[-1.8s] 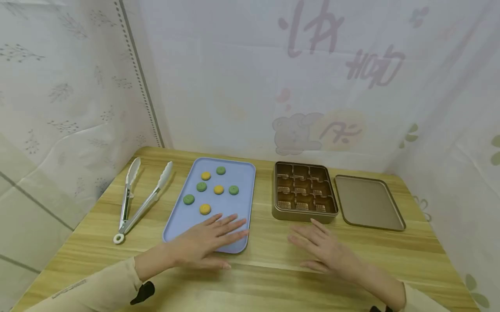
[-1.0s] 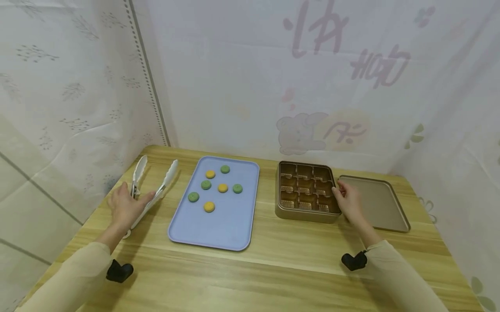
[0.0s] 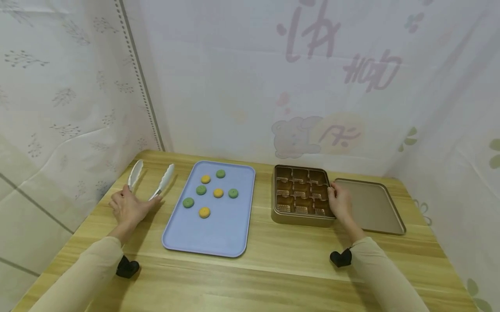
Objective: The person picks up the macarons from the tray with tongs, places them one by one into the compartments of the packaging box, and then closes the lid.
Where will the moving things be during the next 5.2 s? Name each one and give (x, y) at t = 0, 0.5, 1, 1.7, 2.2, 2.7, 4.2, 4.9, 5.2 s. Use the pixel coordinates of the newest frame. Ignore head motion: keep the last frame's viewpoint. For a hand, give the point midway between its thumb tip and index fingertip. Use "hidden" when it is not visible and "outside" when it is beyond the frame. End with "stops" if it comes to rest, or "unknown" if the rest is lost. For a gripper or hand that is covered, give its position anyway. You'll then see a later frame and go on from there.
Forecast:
white-tipped metal tongs: (144, 192) (140, 193) (138, 210) (162, 238) (167, 235) (169, 234) (203, 216) (250, 206) (257, 205)
yellow macaron: (205, 212) (205, 212) (205, 212) (205, 212) (205, 212) (205, 212) (236, 196) (281, 196) (286, 198)
left hand: (136, 194) (133, 195) (133, 206) (160, 237) (165, 235) (166, 234) (199, 215) (246, 209) (253, 208)

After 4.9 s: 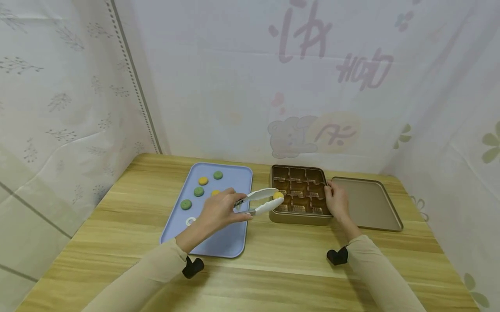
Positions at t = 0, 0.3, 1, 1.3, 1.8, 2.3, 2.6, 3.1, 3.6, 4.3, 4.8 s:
white-tipped metal tongs: (245, 206) (252, 205) (260, 200) (261, 199) (260, 200) (245, 205) (213, 212) (187, 212) (189, 209) stops
yellow macaron: (278, 196) (283, 198) (286, 200) (285, 200) (284, 204) (282, 208) stops
left hand: (243, 210) (249, 208) (255, 206) (255, 206) (255, 206) (241, 209) (211, 213) (180, 215) (182, 211) stops

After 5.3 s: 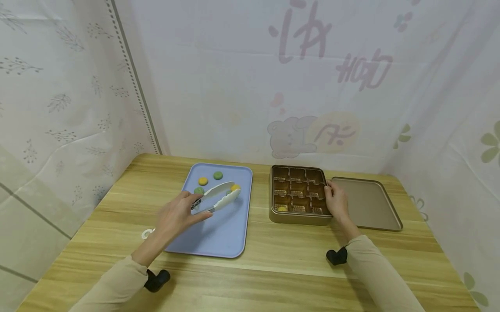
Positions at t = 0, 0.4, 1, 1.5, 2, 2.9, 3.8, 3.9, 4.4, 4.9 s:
white-tipped metal tongs: (203, 205) (237, 204) (269, 205) (276, 205) (277, 205) (265, 206) (174, 194) (172, 192) (176, 189) (179, 186)
yellow macaron: (235, 187) (270, 188) (299, 198) (303, 200) (304, 200) (300, 209) stops
left hand: (199, 206) (233, 205) (266, 208) (272, 208) (272, 208) (263, 208) (171, 195) (169, 194) (171, 193) (173, 193)

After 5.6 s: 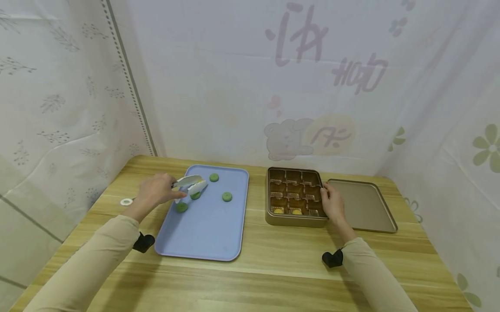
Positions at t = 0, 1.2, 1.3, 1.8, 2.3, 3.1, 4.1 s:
white-tipped metal tongs: (178, 188) (188, 190) (191, 190) (215, 192) (250, 198) (282, 207) (289, 209)
yellow macaron: (200, 181) (214, 176) (218, 177) (245, 178) (281, 187) (312, 200) (315, 204)
left hand: (172, 195) (184, 190) (187, 191) (212, 193) (248, 199) (280, 208) (286, 211)

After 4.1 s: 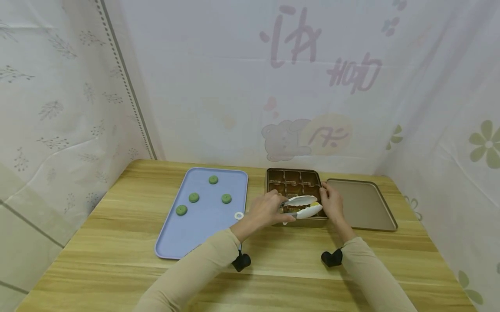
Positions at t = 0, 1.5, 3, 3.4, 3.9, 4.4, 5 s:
white-tipped metal tongs: (287, 209) (254, 213) (146, 234) (149, 230) (151, 228) (152, 227) (161, 222)
green macaron: (181, 210) (181, 210) (181, 210) (181, 210) (181, 210) (181, 209) (193, 199)
left hand: (285, 211) (254, 213) (142, 235) (144, 231) (147, 229) (149, 229) (158, 222)

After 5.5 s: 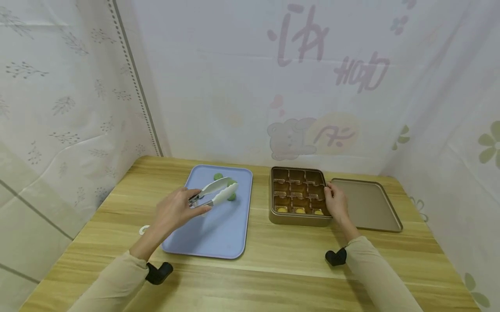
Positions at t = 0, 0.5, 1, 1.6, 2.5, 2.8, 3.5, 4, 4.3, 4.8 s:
white-tipped metal tongs: (201, 201) (239, 193) (254, 194) (262, 195) (232, 204) (212, 209) (203, 212) (206, 210) stops
green macaron: (230, 182) (266, 179) (280, 182) (281, 187) (282, 195) stops
left hand: (197, 201) (236, 196) (253, 195) (260, 198) (229, 204) (209, 210) (198, 213) (201, 211) stops

